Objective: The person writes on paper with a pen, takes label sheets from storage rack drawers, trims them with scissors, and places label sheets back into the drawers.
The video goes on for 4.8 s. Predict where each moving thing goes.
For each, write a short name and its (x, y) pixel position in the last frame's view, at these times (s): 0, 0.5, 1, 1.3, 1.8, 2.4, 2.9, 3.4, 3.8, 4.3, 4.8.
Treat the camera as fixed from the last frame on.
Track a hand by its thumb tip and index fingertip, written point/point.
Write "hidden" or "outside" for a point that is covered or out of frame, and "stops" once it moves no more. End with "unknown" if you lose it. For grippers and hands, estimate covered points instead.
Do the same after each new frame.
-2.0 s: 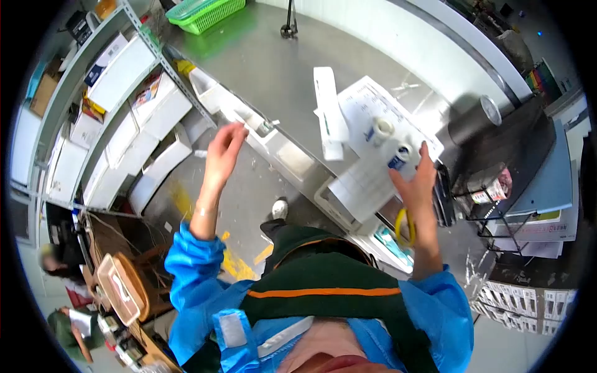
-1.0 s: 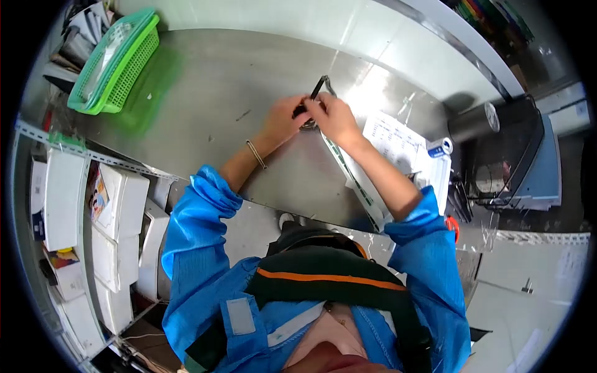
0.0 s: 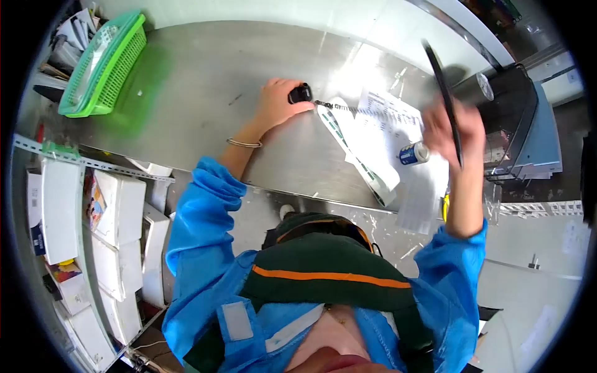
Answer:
black pen with coiled cord: (445, 101) (470, 190) (454, 194) (448, 198) (448, 197) (448, 197) (443, 211) (444, 212) (461, 212) (419, 132) (419, 132)
left hand: (310, 106)/(303, 86) (313, 94)/(305, 77) (421, 224)/(431, 206) (422, 221)/(431, 198) (422, 221)/(428, 198) (420, 220)/(426, 200) (408, 225)/(422, 212) (407, 224)/(422, 211) (413, 215)/(425, 203) (401, 235)/(417, 222) (423, 267)/(426, 264)
right hand: (459, 112)/(446, 127) (479, 203)/(480, 186) (443, 177)/(439, 174) (431, 185)/(436, 185) (431, 183)/(436, 184) (428, 186)/(435, 189) (425, 198)/(432, 198) (427, 201)/(435, 201) (452, 188)/(457, 189) (441, 164)/(449, 148) (445, 260)/(444, 266)

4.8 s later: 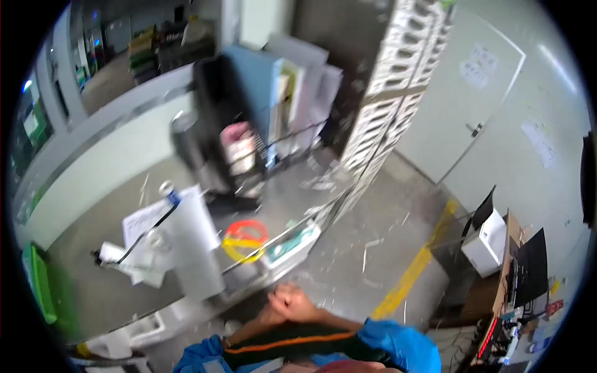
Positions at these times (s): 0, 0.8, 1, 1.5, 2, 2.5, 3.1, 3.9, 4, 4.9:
white drawer labeled 小平菇: hidden (410, 24) (410, 24) (410, 24) (435, 33) (477, 62) stops
white cover paper: hidden hidden hidden hidden hidden (521, 60) (462, 35) (470, 26) (472, 27) (472, 36)
green label sheet: hidden hidden hidden hidden hidden hidden hidden (471, 47) (474, 48) (477, 15)
left hand: (292, 309)/(294, 303) (415, 218)/(417, 213) (432, 180)/(434, 174) (515, 122)/(505, 108) (512, 124)/(503, 119) (528, 68)/(518, 74) (461, 56)/(441, 37) (467, 44)/(460, 37) (469, 41)/(461, 36) (442, 32)/(434, 27)
right hand: (269, 299)/(280, 303) (407, 211)/(404, 206) (428, 131)/(423, 121) (436, 50)/(423, 40) (451, 46)/(444, 39) (512, 87)/(511, 83) (468, 46)/(463, 45) (470, 29)/(460, 24) (475, 32)/(463, 20) (515, 47)/(518, 39)

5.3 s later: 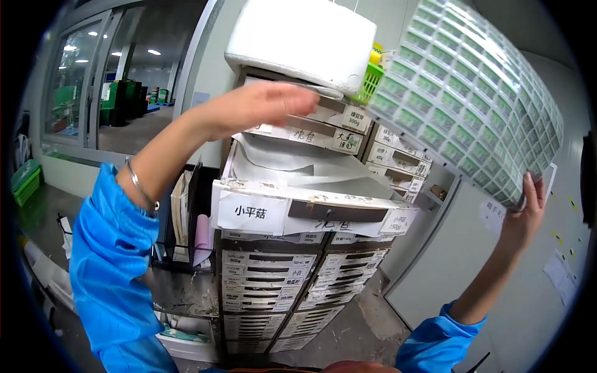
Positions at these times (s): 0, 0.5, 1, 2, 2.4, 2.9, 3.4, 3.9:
green label sheet: (471, 103) (164, 286) (124, 338) (117, 319) (130, 324) (129, 332) (132, 341) (141, 353)
left hand: (289, 105)/(317, 105) (86, 309)/(67, 271) (90, 356)/(81, 350) (88, 346)/(80, 341) (98, 350)/(89, 345) (100, 360)/(90, 355) (104, 368)/(93, 362) unknown
right hand: (530, 176)/(530, 162) (325, 296)/(346, 264) (189, 339)/(178, 327) (170, 317)/(165, 314) (175, 313)/(171, 313) (170, 314)/(164, 314) (169, 315)/(163, 313) (172, 319)/(169, 319)

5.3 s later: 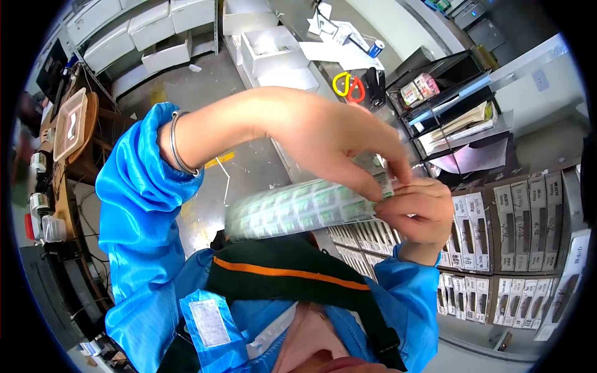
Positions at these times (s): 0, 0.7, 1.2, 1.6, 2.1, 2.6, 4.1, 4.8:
green label sheet: (312, 205) (332, 186) (341, 192) (335, 187) (328, 183) (280, 104) (319, 32) (321, 33)
left hand: (373, 192)/(398, 177) (379, 154)/(387, 146) (377, 155)/(390, 145) (365, 159)/(373, 149) (367, 148)/(381, 138) (202, 74)/(203, 68) (313, 47)/(315, 53) (310, 46)/(312, 51)
right hand: (390, 197)/(390, 184) (394, 165)/(392, 155) (400, 164)/(397, 155) (392, 171)/(394, 157) (395, 160)/(393, 147) (360, 104)/(360, 100) (319, 55)/(322, 57) (348, 90)/(364, 75)

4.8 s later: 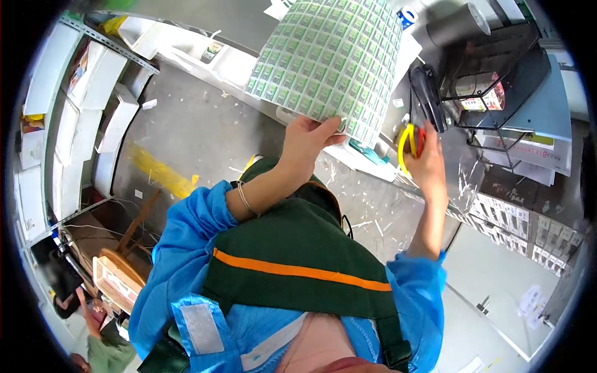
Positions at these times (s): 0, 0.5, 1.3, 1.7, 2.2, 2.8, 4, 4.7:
green label sheet: (331, 63) (328, 68) (325, 75) (319, 72) (321, 73) (338, 78) (334, 86) (336, 83)
red and yellow scissors: (411, 143) (366, 190) (368, 190) (361, 189) (362, 188) (381, 195) (381, 187) (380, 184)
left hand: (337, 119)/(338, 116) (338, 125)/(344, 127) (340, 131)/(349, 129) (345, 131)/(352, 130) (351, 131)/(356, 124) (340, 138)/(340, 137) (329, 143)/(330, 145) (333, 147)/(333, 149)
right hand: (412, 156)/(427, 121) (370, 200)/(348, 184) (368, 187)/(353, 180) (357, 182)/(348, 175) (361, 178)/(346, 176) (376, 207)/(368, 191) (374, 196)/(367, 182) (368, 195)/(367, 179)

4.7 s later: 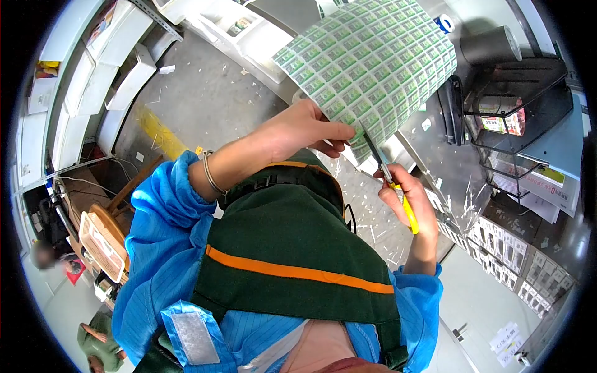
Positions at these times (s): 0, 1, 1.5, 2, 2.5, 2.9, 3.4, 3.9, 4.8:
green label sheet: (368, 67) (512, 102) (481, 125) (417, 106) (403, 108) (410, 106) (417, 103) (412, 98) (400, 95)
red and yellow scissors: (392, 183) (461, 184) (427, 238) (402, 200) (389, 200) (388, 206) (389, 203) (390, 200) (377, 231)
left hand: (353, 131)/(352, 135) (415, 6)/(459, 13) (526, 46)/(522, 41) (349, 158)/(351, 146) (350, 145)/(350, 116) (383, 26)/(384, 19) (406, 32)/(410, 29) (399, 24)/(408, 16) (379, 26)/(378, 16)
right hand: (378, 191)/(380, 175) (499, 182)/(489, 141) (439, 214)/(459, 216) (406, 177)/(423, 177) (386, 178)/(404, 174) (385, 184)/(405, 180) (387, 184)/(406, 182) (386, 177)/(407, 178) (366, 229)/(373, 216)

